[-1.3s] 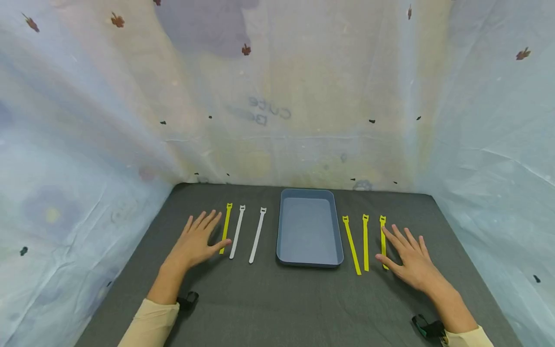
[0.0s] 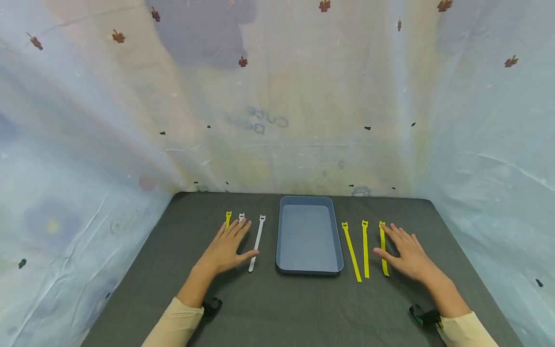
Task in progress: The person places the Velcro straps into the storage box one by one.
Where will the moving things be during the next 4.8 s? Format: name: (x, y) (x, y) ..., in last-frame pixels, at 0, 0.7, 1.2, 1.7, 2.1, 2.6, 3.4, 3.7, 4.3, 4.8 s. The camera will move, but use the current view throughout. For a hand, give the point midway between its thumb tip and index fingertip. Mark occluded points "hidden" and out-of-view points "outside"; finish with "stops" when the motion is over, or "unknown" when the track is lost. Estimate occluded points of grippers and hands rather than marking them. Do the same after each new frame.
yellow Velcro strap: (383, 248) (383, 248) (383, 248) (383, 248) (384, 249) (383, 250) (384, 250) (385, 249) (387, 247) (376, 237)
left hand: (250, 238) (270, 241) (281, 248) (283, 250) unknown
right hand: (376, 240) (377, 231) (380, 231) (383, 229) (382, 226) (382, 228) (384, 228) (387, 224) (386, 218) (377, 208)

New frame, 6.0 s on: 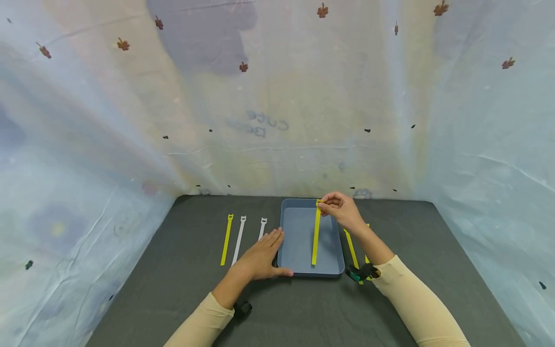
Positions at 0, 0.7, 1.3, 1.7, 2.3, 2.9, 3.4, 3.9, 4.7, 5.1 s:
yellow Velcro strap: (317, 232) (298, 235) (292, 237) (288, 240) stops
right hand: (317, 204) (297, 209) (289, 213) (285, 216) (285, 217) (290, 214) (296, 213) (318, 213) (350, 216) (360, 217)

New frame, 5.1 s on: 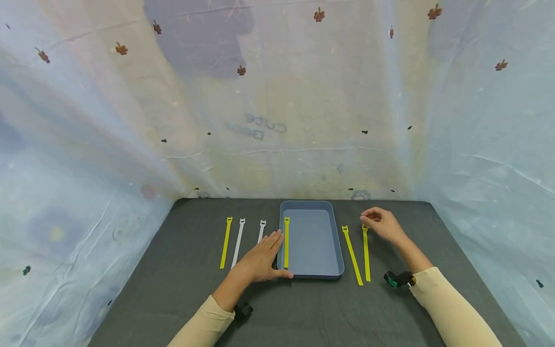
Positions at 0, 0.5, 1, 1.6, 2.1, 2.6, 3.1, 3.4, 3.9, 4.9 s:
yellow Velcro strap: (366, 253) (366, 253) (366, 253) (366, 253) (368, 252) (366, 252) (364, 251) (363, 250) (363, 249) (364, 234)
right hand: (359, 218) (364, 222) (366, 226) (364, 228) (363, 229) (363, 230) (364, 229) (365, 226) (364, 224) (366, 206)

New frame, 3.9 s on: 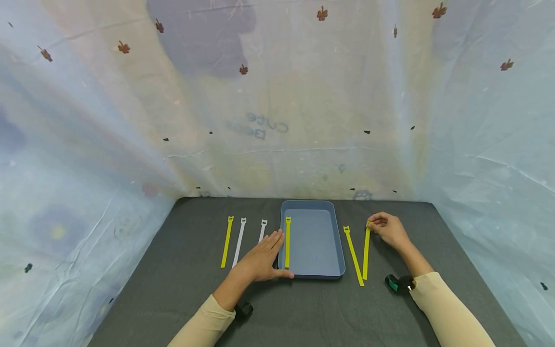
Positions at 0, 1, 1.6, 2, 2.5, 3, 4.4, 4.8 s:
yellow Velcro strap: (366, 251) (369, 235) (361, 225) (345, 225) (320, 232) (312, 235) (299, 241) (298, 243)
right hand: (366, 225) (368, 206) (361, 198) (347, 196) (322, 203) (313, 206) (294, 215) (292, 217)

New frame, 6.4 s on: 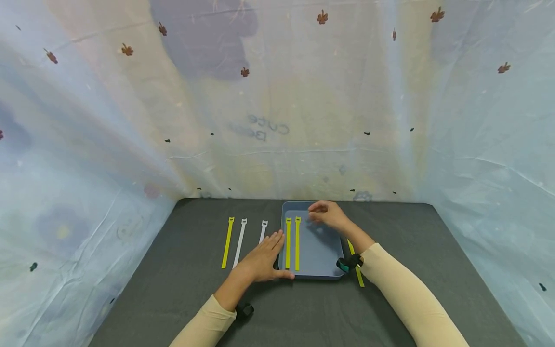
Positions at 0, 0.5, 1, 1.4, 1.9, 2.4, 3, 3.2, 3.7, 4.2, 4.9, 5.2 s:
yellow Velcro strap: (352, 251) (352, 251) (352, 251) (352, 251) (352, 251) (352, 251) (362, 258) (361, 258) (363, 259) (365, 260) (369, 254) (373, 255)
right hand: (306, 213) (323, 212) (342, 219) (348, 227) (350, 232) (349, 234) (347, 234) (346, 235) (346, 237) (347, 239) (351, 231) (351, 226)

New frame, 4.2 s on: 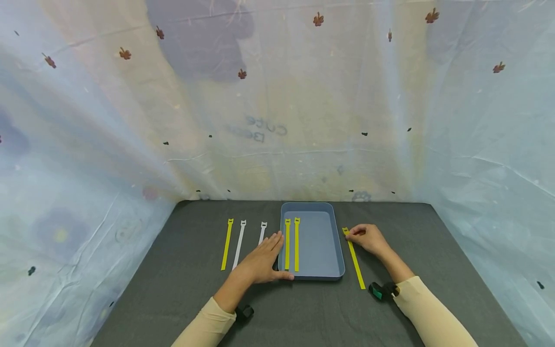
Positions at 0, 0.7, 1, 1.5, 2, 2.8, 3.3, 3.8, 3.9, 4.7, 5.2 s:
yellow Velcro strap: (355, 258) (357, 253) (358, 249) (355, 241) (353, 234) (323, 236) (313, 237) (309, 240) (309, 241) (304, 243) (304, 244)
right hand: (346, 239) (349, 231) (350, 227) (350, 220) (349, 211) (320, 214) (310, 216) (304, 220) (303, 221) (301, 225) (301, 226)

